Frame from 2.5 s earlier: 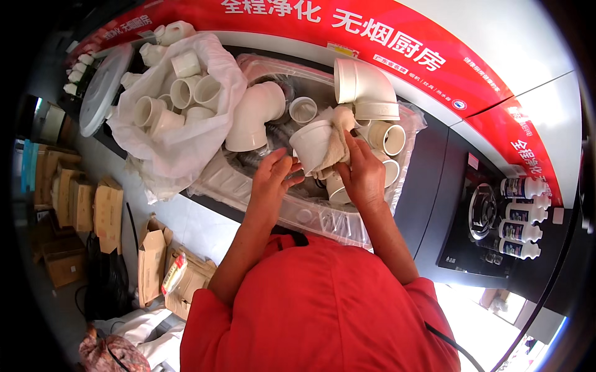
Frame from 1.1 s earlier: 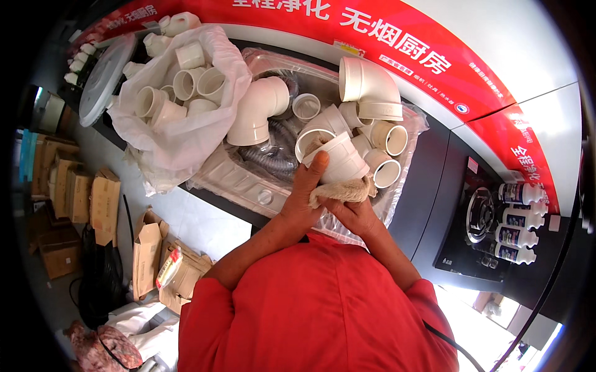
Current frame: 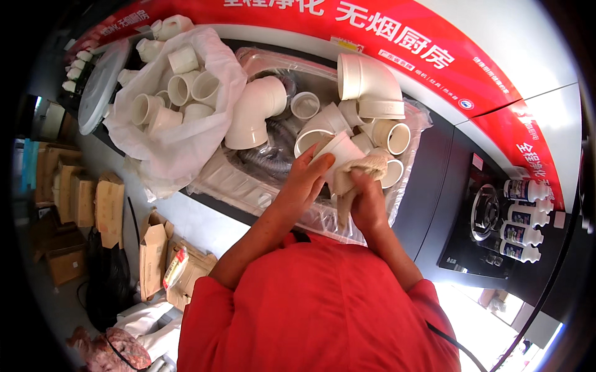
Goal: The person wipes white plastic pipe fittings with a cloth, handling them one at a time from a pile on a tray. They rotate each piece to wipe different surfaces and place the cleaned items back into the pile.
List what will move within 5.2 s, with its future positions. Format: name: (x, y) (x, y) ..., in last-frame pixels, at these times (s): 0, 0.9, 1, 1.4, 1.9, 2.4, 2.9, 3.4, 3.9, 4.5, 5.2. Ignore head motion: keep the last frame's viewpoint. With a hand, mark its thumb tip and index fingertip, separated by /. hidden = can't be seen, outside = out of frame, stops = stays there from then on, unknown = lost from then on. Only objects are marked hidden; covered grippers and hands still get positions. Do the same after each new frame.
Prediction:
beige wiping cloth: (359, 174) (344, 176) (348, 169) (352, 168) (350, 165) (344, 172) (339, 177) (355, 164) (358, 166) (354, 171) (357, 174)
left hand: (331, 156)/(337, 141) (325, 146)/(329, 136) (322, 146)/(327, 135) (315, 146)/(328, 131) (326, 158)/(321, 119) (321, 154)/(331, 135) (320, 140)/(331, 137) (327, 149)/(330, 131) (325, 161)/(330, 136) (322, 162)/(325, 143) (327, 164)/(327, 141)
right hand: (357, 172)/(342, 157) (328, 184)/(324, 166) (332, 177)/(331, 157) (337, 171)/(332, 156) (343, 169)/(331, 156) (327, 190)/(324, 176) (326, 189)/(325, 173) (338, 170)/(333, 159) (340, 169)/(334, 162) (333, 181)/(332, 166) (336, 190)/(336, 173)

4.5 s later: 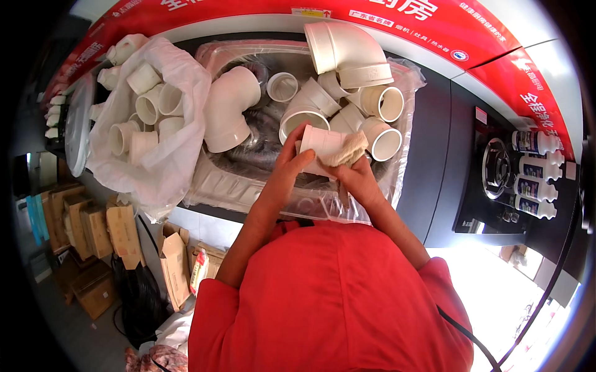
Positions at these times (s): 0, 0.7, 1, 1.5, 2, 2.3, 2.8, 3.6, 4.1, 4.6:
white plastic pipe fitting: (322, 149) (323, 149) (319, 145) (295, 130) (291, 131) (307, 137) (313, 143) (335, 166) (329, 160) (326, 149)
beige wiping cloth: (347, 151) (350, 155) (336, 163) (383, 133) (306, 150) (321, 158) (427, 119) (358, 180) (344, 200) (350, 167)
left hand: (309, 149)/(310, 125) (315, 150)/(312, 123) (305, 139)/(311, 123) (265, 122)/(290, 118) (284, 128)/(309, 125) (301, 135)/(306, 126) (292, 134)/(314, 127) (328, 155)/(328, 142) (324, 167)/(314, 121) (299, 146)/(310, 128)
right hand: (326, 167)/(322, 150) (330, 177)/(327, 157) (321, 184)/(318, 161) (384, 144)/(385, 125) (326, 188)/(321, 137) (322, 157)/(331, 127) (457, 115)/(457, 99) (336, 204)/(323, 178) (339, 174)/(325, 150) (326, 175)/(321, 156)

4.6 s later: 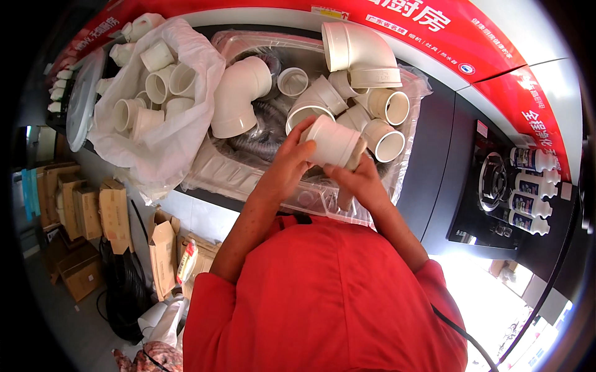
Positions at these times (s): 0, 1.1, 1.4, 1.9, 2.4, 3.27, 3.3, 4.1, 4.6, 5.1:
beige wiping cloth: (354, 163) (360, 167) (344, 166) (341, 173) (331, 184) (331, 170) (331, 169) (333, 176) (337, 169) (340, 168)
left hand: (307, 137)/(317, 122) (323, 151)/(329, 121) (328, 141)/(330, 120) (322, 142)/(326, 120) (313, 141)/(325, 121) (322, 140)/(326, 124) (324, 139)/(326, 122) (327, 141)/(322, 121) (328, 138)/(325, 121) (324, 138)/(328, 123)
right hand: (330, 168)/(326, 150) (329, 177)/(330, 143) (323, 171)/(322, 151) (314, 186)/(312, 157) (349, 149)/(322, 133) (313, 172)/(314, 144) (313, 170)/(313, 146) (326, 158)/(323, 138) (313, 173)/(315, 149) (316, 177)/(313, 155)

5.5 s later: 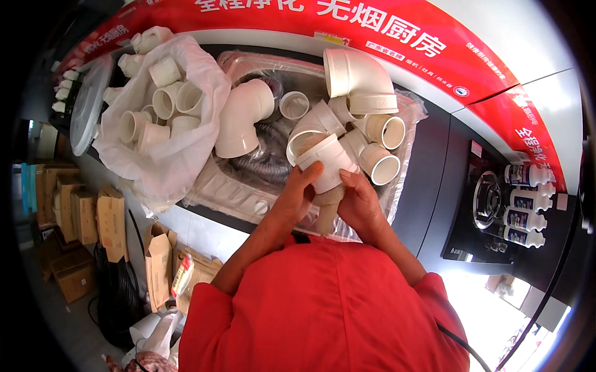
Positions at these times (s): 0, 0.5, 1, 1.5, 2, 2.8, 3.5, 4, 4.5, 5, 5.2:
white plastic pipe fitting: (328, 164) (330, 161) (324, 161) (324, 157) (326, 158) (325, 157) (311, 143) (325, 167) (333, 160) (323, 165) (320, 166)
beige wiping cloth: (328, 203) (336, 185) (327, 187) (324, 197) (329, 199) (336, 182) (388, 151) (346, 171) (359, 178) (337, 189) (332, 186)
left hand: (319, 161)/(328, 148) (322, 159)/(325, 146) (323, 157)/(326, 147) (318, 161)/(329, 144) (319, 161)/(326, 144) (320, 158)/(330, 149) (318, 164)/(301, 123) (319, 187)/(338, 143) (329, 180)/(334, 122) (318, 155)/(330, 133) (310, 143)/(323, 136)
right hand: (343, 172)/(326, 155) (314, 189)/(313, 176) (313, 191)/(310, 172) (330, 179)/(321, 157) (347, 165)/(326, 151) (318, 196)/(315, 171) (384, 170)/(382, 155) (331, 207)/(322, 182) (345, 179)/(335, 154) (320, 208)/(312, 180) (319, 200)/(313, 178)

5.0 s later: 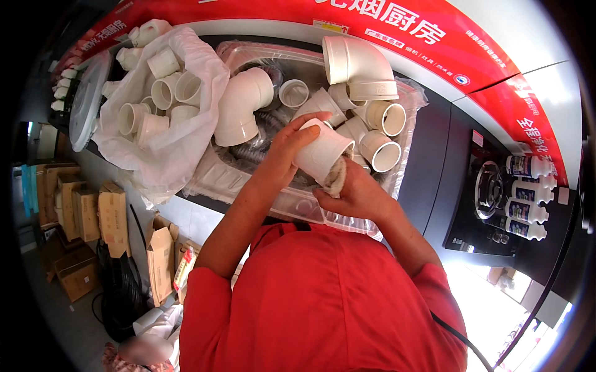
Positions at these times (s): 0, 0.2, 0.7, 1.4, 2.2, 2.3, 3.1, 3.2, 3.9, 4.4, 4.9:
beige wiping cloth: (336, 176) (331, 173) (337, 173) (329, 174) (333, 173) (346, 163) (343, 164) (341, 165) (331, 174) (342, 163) (346, 161)
left hand: (317, 140)/(329, 118) (309, 129)/(322, 123) (311, 143)/(322, 118) (309, 128)/(322, 119) (307, 133)/(321, 124) (310, 132)/(321, 119) stops
right hand: (320, 195)/(311, 167) (319, 188)/(312, 165) (317, 191)/(312, 168) (316, 188)/(314, 164) (319, 185)/(314, 164) (322, 181)/(318, 162) (323, 171)/(318, 155) (317, 182)/(313, 163) (317, 189)/(313, 164) (320, 172)/(315, 155) (324, 175)/(318, 159)

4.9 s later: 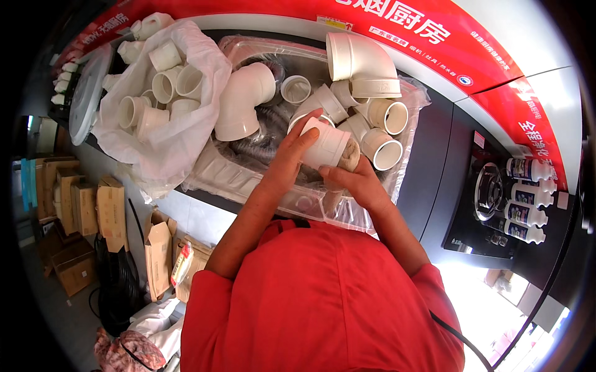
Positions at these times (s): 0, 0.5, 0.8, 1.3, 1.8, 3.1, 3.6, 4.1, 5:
white plastic pipe fitting: (325, 145) (322, 148) (321, 149) (322, 147) (324, 148) (322, 150) (322, 152) (322, 149) (326, 163)
beige wiping cloth: (347, 158) (334, 169) (339, 169) (345, 161) (343, 165) (345, 161) (335, 169) (333, 173) (326, 123)
left hand: (309, 127)/(321, 115) (307, 128)/(321, 123) (306, 130)/(320, 118) (308, 129)/(320, 115) (310, 132)/(321, 122) (311, 138)/(319, 123) (311, 135)/(322, 127) (310, 140)/(320, 131) (333, 175)/(314, 116)
right hand: (326, 172)/(320, 155) (320, 185)/(317, 164) (316, 185)/(314, 165) (322, 176)/(316, 157) (323, 180)/(320, 163) (323, 181)/(317, 163) (322, 184)/(317, 165) (328, 183)/(320, 164) (347, 152)/(338, 128)

